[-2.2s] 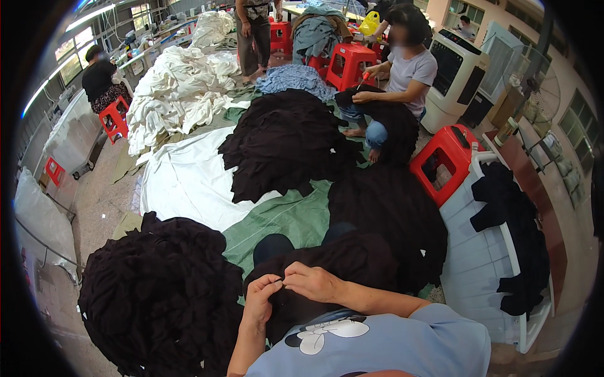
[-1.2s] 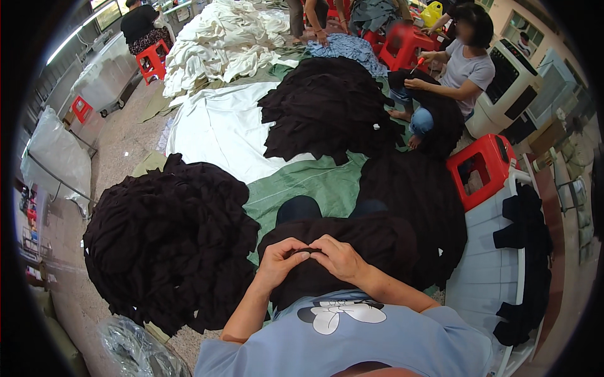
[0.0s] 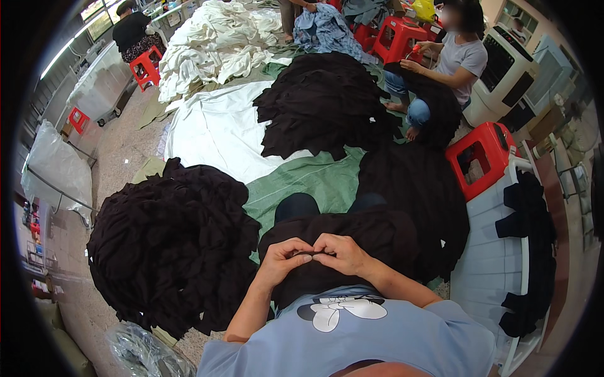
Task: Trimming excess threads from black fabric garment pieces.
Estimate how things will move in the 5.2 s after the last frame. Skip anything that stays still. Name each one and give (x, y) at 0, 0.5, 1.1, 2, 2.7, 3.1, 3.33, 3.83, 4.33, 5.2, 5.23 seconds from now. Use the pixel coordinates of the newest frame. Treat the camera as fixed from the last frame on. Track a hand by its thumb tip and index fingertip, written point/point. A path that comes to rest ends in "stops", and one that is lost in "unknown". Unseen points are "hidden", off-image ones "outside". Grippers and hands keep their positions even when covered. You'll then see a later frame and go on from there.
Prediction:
black garment: (340, 247) (341, 246) (342, 245) (342, 244) (344, 242) (339, 248) (339, 248) (338, 246) (341, 246) (327, 253) (327, 253)
left hand: (309, 260)/(312, 252) (308, 255)/(310, 251) (303, 250)/(308, 248) (308, 252)/(307, 245) (309, 249)/(308, 243) (298, 245)/(298, 239) (296, 245)/(296, 240) (282, 229)/(285, 226) (286, 240)/(286, 238) (289, 222)/(294, 225) (289, 222)/(295, 224)
right hand: (317, 258)/(318, 251) (316, 256)/(315, 248) (316, 258)/(313, 253) (315, 252)/(315, 245) (316, 252)/(317, 248) (313, 243)/(310, 231) (308, 244)/(310, 240) (314, 261)/(308, 249) (311, 276)/(302, 271) (319, 220)/(315, 222) (320, 221)/(315, 222)

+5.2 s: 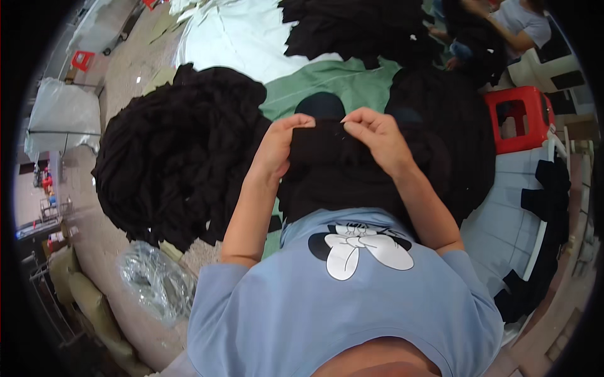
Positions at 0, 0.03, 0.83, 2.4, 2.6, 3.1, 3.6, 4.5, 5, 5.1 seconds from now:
black garment: (349, 165) (349, 165) (362, 167) (365, 159) stops
left hand: (310, 124)/(316, 127) (311, 123)/(317, 126) (318, 123)/(315, 124) (326, 164)/(326, 152) (322, 166)/(320, 156) (321, 170)/(319, 159) (324, 165)/(321, 158) (325, 159)/(324, 152) (321, 163)/(321, 159) (321, 163)/(320, 159)
right hand: (345, 125)/(341, 127) (347, 126)/(341, 127) (328, 157)/(328, 153) (330, 160)/(332, 156) (326, 164)/(323, 160) (326, 166)/(322, 163) (327, 160)/(328, 149) (328, 159)/(329, 153) stops

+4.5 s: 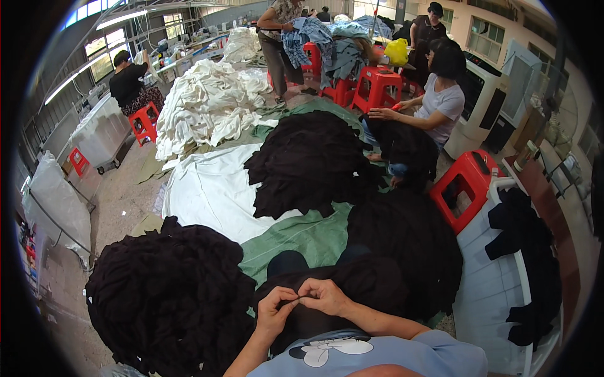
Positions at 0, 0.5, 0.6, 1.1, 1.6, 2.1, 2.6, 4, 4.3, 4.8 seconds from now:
black garment: (335, 292) (334, 292) (334, 293) (337, 290) (338, 289) (334, 289) (334, 288) (332, 295) (310, 297) (332, 290)
left hand: (297, 301)/(295, 297) (295, 306)/(295, 303) (296, 305)/(294, 303) (295, 301)/(296, 296) (291, 302)/(291, 299) (300, 300)/(299, 295) (300, 296)/(297, 292) (297, 297)/(299, 299) (262, 274)/(265, 268) (300, 341)/(295, 326)
right hand: (300, 301)/(300, 296) (302, 303)/(302, 297) (302, 302)/(303, 297) (302, 298)/(302, 294) (299, 304)/(298, 301) (303, 297)/(301, 292) (303, 294)/(304, 288) (304, 302)/(304, 300) (304, 289)/(299, 267) (380, 211)/(370, 207)

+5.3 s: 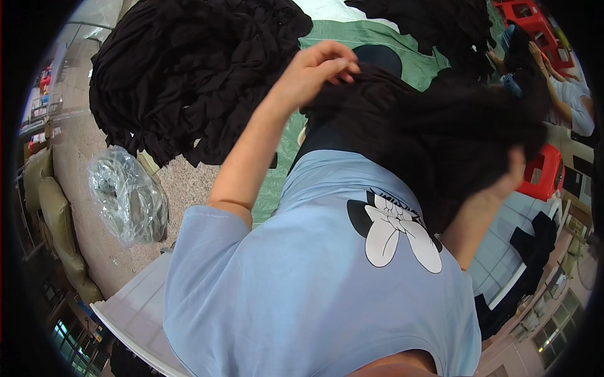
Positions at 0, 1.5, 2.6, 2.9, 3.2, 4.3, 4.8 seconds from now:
black garment: (434, 127) (439, 130) (402, 120) (403, 120) (408, 117) (464, 130) (310, 52)
left hand: (346, 63)/(353, 61) (410, 129)/(432, 104) (360, 166)/(375, 158) (355, 153)/(378, 117) (345, 153)/(364, 154) (486, 96)/(493, 85) unknown
right hand: (515, 147)/(507, 126) (441, 155)/(450, 115) (416, 97)/(437, 76) (426, 92)/(424, 86) (440, 98)/(449, 88) (372, 161)/(386, 128) (377, 144)/(397, 117)

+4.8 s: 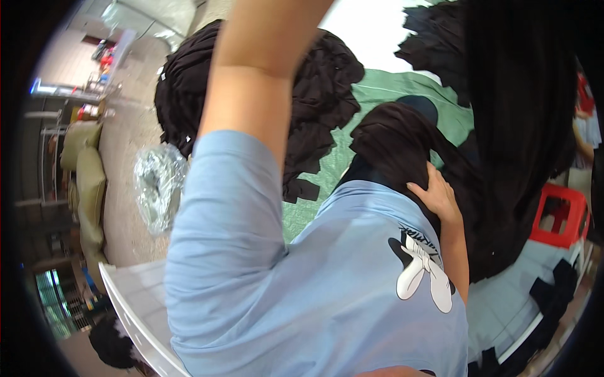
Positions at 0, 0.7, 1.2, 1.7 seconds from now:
black garment: (351, 93) (236, 65) hidden hidden
black garment: (406, 151) (406, 151) (424, 172) (426, 167)
right hand: (409, 186)/(429, 162) (408, 186)/(425, 159) (455, 207)/(458, 193) (426, 168)/(429, 150)

